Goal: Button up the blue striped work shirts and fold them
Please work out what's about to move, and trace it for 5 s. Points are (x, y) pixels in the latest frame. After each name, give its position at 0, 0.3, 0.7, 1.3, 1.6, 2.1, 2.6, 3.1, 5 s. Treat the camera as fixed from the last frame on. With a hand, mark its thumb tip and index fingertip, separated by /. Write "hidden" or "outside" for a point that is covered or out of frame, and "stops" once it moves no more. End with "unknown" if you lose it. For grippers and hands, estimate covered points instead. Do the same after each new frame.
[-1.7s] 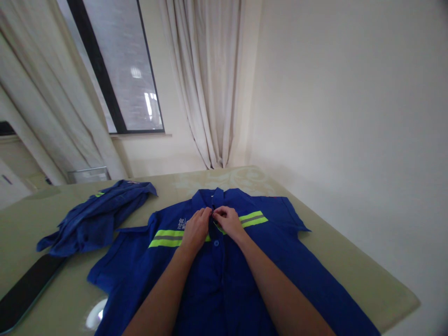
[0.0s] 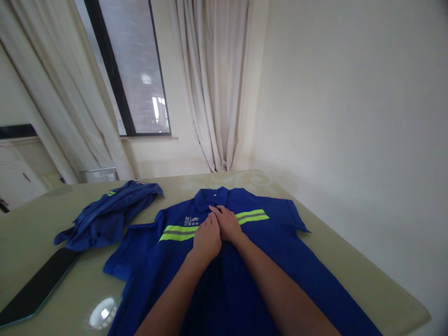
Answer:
left hand: (218, 232)/(220, 215) (237, 253)/(228, 230) (187, 227)/(193, 225) (145, 217)/(137, 213) (182, 225)/(171, 198) (187, 244)/(188, 230) (175, 226)/(173, 219) (174, 222)/(170, 215) unknown
right hand: (215, 219)/(211, 208) (220, 204)/(217, 198) (213, 232)/(215, 217) (207, 242)/(217, 219) (208, 242)/(216, 219) (282, 211)/(298, 209) (289, 208)/(298, 203) (244, 210)/(239, 198) outside

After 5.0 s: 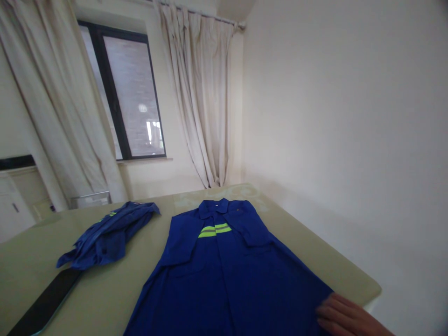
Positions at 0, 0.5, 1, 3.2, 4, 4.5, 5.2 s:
blue work shirt with wide reflective stripe: (223, 271) (215, 241) (212, 243) (230, 241) (244, 201) (247, 194) (247, 194)
blue work shirt with narrow reflective stripe: (109, 234) (109, 234) (109, 234) (109, 234) (111, 231) (127, 233) (195, 265)
right hand: (334, 332)/(314, 331) (257, 201)/(258, 213) (250, 225)/(245, 219) (251, 214)/(246, 204) (230, 218)/(232, 210) (223, 226)/(222, 216) (214, 251)/(208, 235)

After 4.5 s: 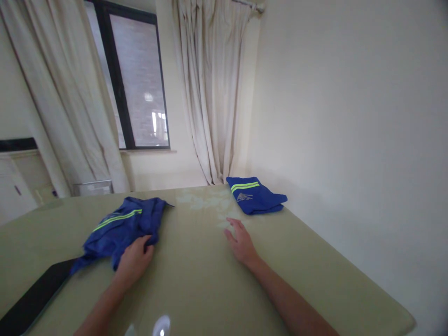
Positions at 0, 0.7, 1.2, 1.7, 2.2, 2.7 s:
blue work shirt with narrow reflective stripe: (125, 229) (197, 271) (210, 274) (202, 282) (202, 279) (196, 283)
left hand: (152, 246)/(155, 239) (171, 237)/(168, 234) (184, 253)/(184, 248) (169, 235)/(179, 239) (165, 248)/(169, 241) (184, 261)/(184, 244)
right hand: (228, 229)/(227, 218) (218, 257)/(211, 239) (220, 234)/(218, 229) (223, 231)/(216, 222) (220, 242)/(219, 219) (215, 257)/(199, 244)

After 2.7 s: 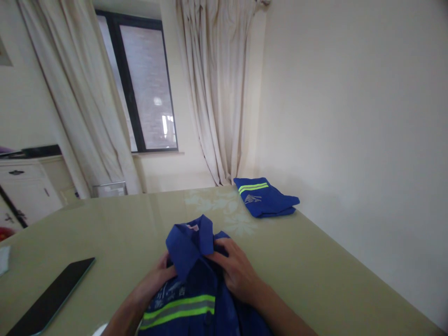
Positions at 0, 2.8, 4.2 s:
blue work shirt with narrow reflective stripe: (199, 291) hidden (220, 242)

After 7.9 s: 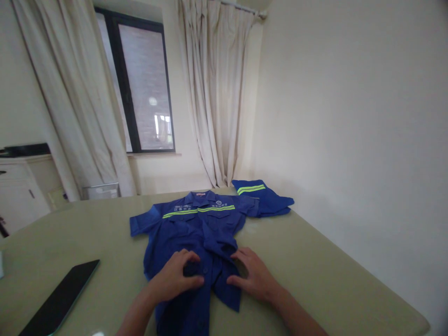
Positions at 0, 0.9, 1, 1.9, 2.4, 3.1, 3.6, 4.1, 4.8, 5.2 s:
blue work shirt with narrow reflective stripe: (197, 252) (212, 257) (215, 258) (211, 258) (210, 254) (205, 252) (208, 251) (201, 246) stops
left hand: (198, 278)/(198, 261) (178, 245)/(179, 248) (181, 266)/(178, 273) (214, 265)/(212, 273) (218, 277)/(219, 256) (206, 279)/(213, 254) (200, 265)/(206, 251) unknown

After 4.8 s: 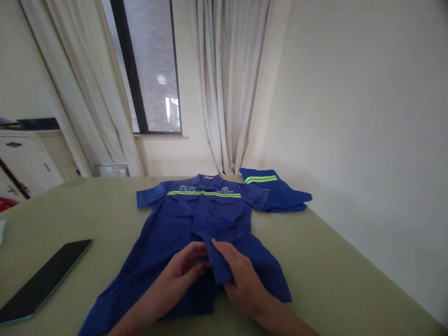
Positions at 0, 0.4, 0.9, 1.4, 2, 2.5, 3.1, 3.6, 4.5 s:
left hand: (206, 270)/(211, 251) (205, 293)/(214, 289) (202, 269)/(204, 276) (203, 287)/(205, 285) (210, 267)/(214, 276) (209, 278)/(213, 262) (206, 281)/(213, 259) (194, 284)/(211, 281) (206, 280)/(211, 291)
right hand: (217, 275)/(211, 241) (225, 244)/(225, 241) (231, 245)/(233, 248) (213, 277)/(216, 278) (216, 268)/(220, 270) (216, 268)/(217, 267) (211, 275)/(213, 272) (209, 290)/(213, 282) (212, 283)/(215, 282)

